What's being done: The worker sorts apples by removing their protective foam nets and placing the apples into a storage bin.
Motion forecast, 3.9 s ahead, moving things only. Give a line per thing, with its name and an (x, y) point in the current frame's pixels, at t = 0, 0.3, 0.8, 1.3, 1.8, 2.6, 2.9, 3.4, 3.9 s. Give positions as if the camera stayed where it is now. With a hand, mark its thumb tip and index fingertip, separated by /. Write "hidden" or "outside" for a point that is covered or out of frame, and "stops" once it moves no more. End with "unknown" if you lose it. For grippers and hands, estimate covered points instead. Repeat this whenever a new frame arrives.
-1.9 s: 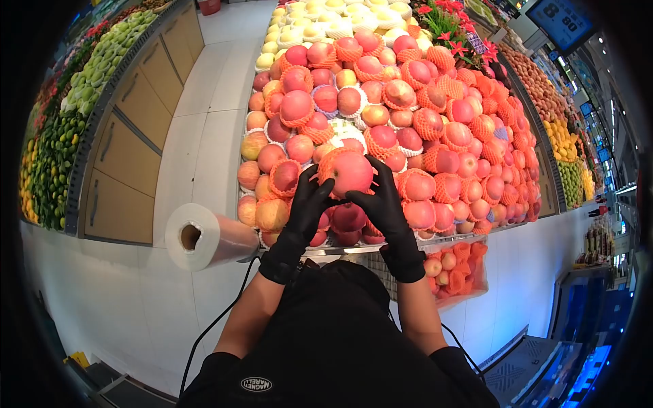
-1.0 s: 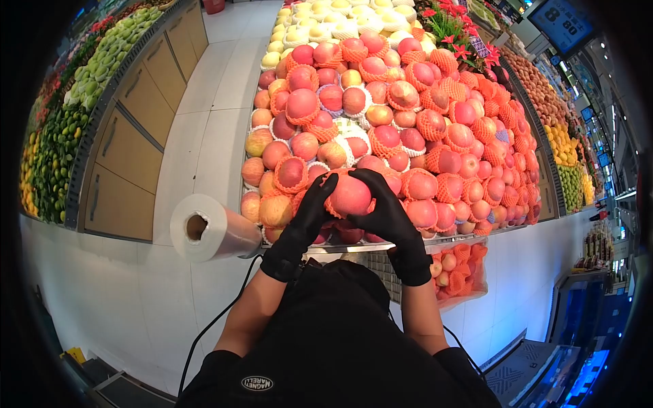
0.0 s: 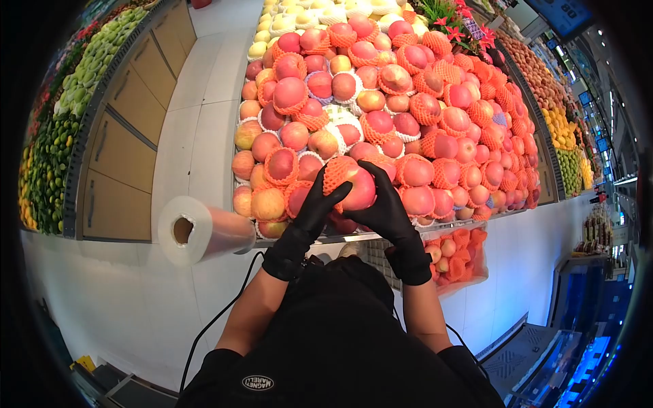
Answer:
red apple: (356, 188) (371, 202) (392, 239) (380, 247) (372, 262) (372, 349) (381, 345) (420, 307) (460, 279)
orange foam net: (338, 177) (352, 196) (375, 243) (367, 253) (358, 267) (353, 346) (364, 341) (405, 303) (423, 278)
left hand: (343, 185)/(339, 165) (360, 199)/(356, 181) (378, 271)/(363, 246) (362, 344)/(362, 334) (335, 370)/(328, 359) (346, 357)/(348, 333) (369, 341)/(372, 319) (408, 306)/(402, 287) (421, 278)/(423, 264)
right hand: (343, 212)/(362, 164) (359, 228)/(370, 181) (389, 257)/(392, 216) (412, 252)/(382, 241) (378, 276)/(375, 253) (360, 365)/(371, 334) (369, 367)/(373, 337) (410, 329)/(425, 299) (448, 293)/(472, 267)

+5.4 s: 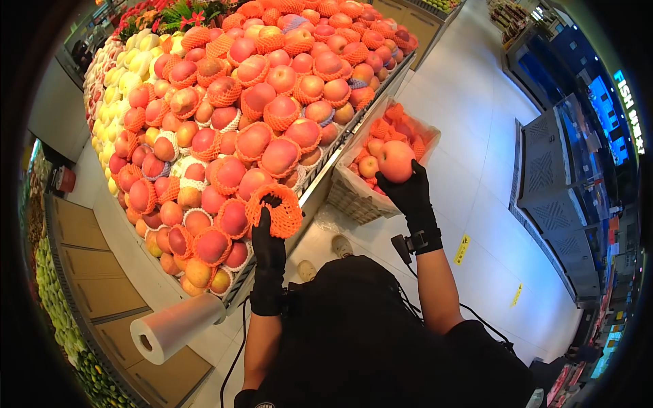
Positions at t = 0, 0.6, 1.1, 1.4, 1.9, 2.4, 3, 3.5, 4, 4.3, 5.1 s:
red apple: (396, 161) (409, 182) (429, 163) (429, 147) (416, 142) (418, 144) (420, 147) (420, 147) (420, 147) (420, 147) hidden
orange foam net: (276, 210) (270, 194) (288, 171) (300, 169) (320, 162) (341, 152) (382, 164) (399, 125) stops
left hand: (262, 211)/(270, 197) (269, 182)/(280, 173) (295, 150)/(301, 148) (310, 142)/(313, 144) (333, 135)/(331, 137) (360, 129)/(354, 129) (397, 144)/(388, 142) (359, 145)/(352, 144) (342, 145)/(344, 149) (320, 145)/(336, 151) (217, 214)/(226, 204)
right hand: (384, 174)/(394, 157) (398, 194)/(404, 177) (423, 157)/(425, 158) (420, 143)/(427, 146) (410, 143)/(423, 137) (418, 132)/(416, 133) (402, 145)/(398, 145) (413, 130)/(414, 127) (403, 150)/(407, 149) (397, 155)/(400, 151) (366, 139)/(368, 138)

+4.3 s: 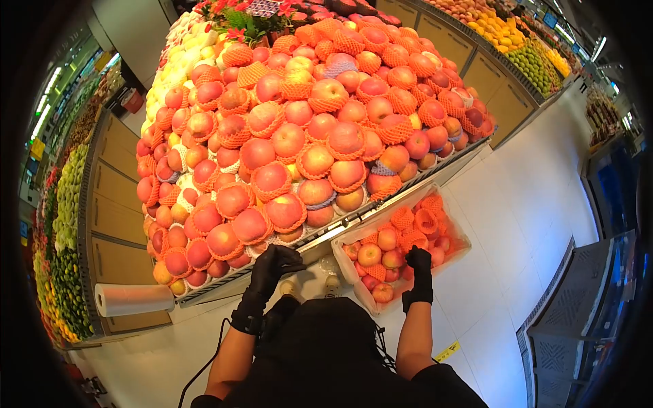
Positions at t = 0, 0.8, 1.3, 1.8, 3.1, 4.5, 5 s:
red apple: hidden (206, 93) (206, 93) (206, 93) (206, 93) (192, 83) (157, 184)
orange foam net: hidden (204, 103) (204, 103) (204, 103) (204, 103) (185, 95) (149, 191)
left hand: (272, 245)/(291, 254) (174, 254)/(186, 248) (150, 258)/(155, 252) (144, 262)/(149, 256) (147, 271)/(151, 265) (145, 273)/(151, 267) (150, 241)/(152, 231)
right hand: (405, 256)/(410, 253) (364, 236)/(369, 235) (287, 222)/(289, 229) (218, 218)/(220, 217) (211, 127)/(201, 110) (196, 99)/(191, 80) (159, 199)/(152, 171)

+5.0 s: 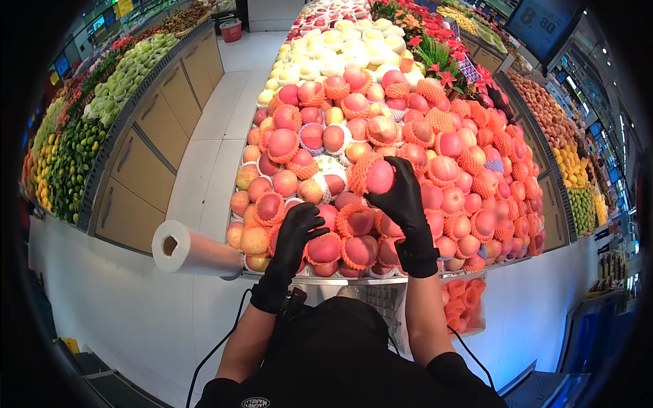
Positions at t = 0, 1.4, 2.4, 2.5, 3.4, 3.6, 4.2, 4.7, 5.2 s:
red apple: (379, 176) (318, 230) (323, 215) (320, 215) (298, 222) (301, 220) (308, 229) (359, 251) (403, 274)
orange foam net: (361, 174) (314, 210) (341, 215) (340, 215) (346, 228) (348, 228) (375, 239) (430, 288) (457, 327)
left hand: (310, 219)/(311, 206) (299, 234)/(302, 214) (299, 219)/(301, 210) (304, 223)/(305, 210) (313, 245)/(308, 216) (318, 248)/(319, 234) (328, 260)/(298, 212) (375, 271)/(354, 234) (411, 297)/(413, 266)
right hand: (370, 191)/(384, 160) (301, 246)/(338, 204) (335, 221)/(344, 206) (333, 221)/(348, 205) (352, 227)/(362, 216) (357, 228)/(364, 219) (392, 241)/(385, 243) (443, 289)/(443, 286) (456, 333)/(453, 336)

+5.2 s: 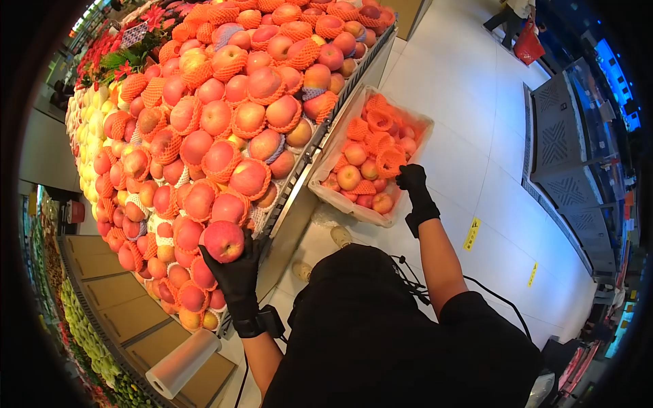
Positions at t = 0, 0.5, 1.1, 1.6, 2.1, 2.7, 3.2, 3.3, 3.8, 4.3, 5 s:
red apple: (223, 241) (256, 223) (326, 192) (360, 166) (414, 133) (407, 122) stops
left hand: (256, 241)/(219, 227) (252, 222)/(264, 215) (338, 199)/(319, 181) (321, 214)/(303, 193) (292, 228)/(282, 217) (292, 234)/(281, 224) (288, 223)/(279, 214) (288, 222)/(281, 214) (271, 228)/(270, 224) (274, 241)/(273, 235) (271, 248)/(270, 243)
right hand: (397, 166)/(399, 173) (404, 137)/(399, 141) (336, 190)/(322, 173) (359, 172)/(357, 167) (404, 136)/(416, 129) (398, 127)/(413, 118) (416, 132)/(421, 128) (417, 131)/(418, 130) (405, 140)/(407, 149) (395, 155)/(393, 147) (392, 156)/(388, 154)

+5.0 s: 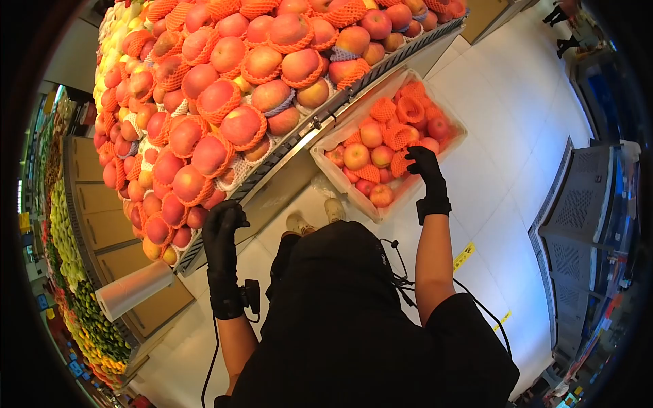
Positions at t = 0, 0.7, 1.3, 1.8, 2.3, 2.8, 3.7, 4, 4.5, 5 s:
red apple in orange foam net: (187, 136) (187, 136) (187, 136) (187, 136) (187, 136) (187, 136) (163, 171) (170, 170) (156, 164) (139, 191)
left hand: (232, 211)/(235, 204) (210, 212)/(218, 205) (165, 239)/(180, 235) (136, 245)/(147, 242) (130, 251)/(139, 247) (129, 241)/(133, 235) (128, 247)/(130, 240) (128, 249)/(130, 242) (125, 241)/(125, 233) (118, 211)/(123, 196)
right hand: (409, 152)/(406, 149) (398, 148)/(396, 151) (348, 125)/(351, 133) (299, 125)/(298, 135) (246, 144)/(244, 148) (197, 158)/(203, 158) (145, 190)/(130, 172) (155, 194)/(141, 174) (141, 190)/(128, 165) (121, 223)/(106, 188)

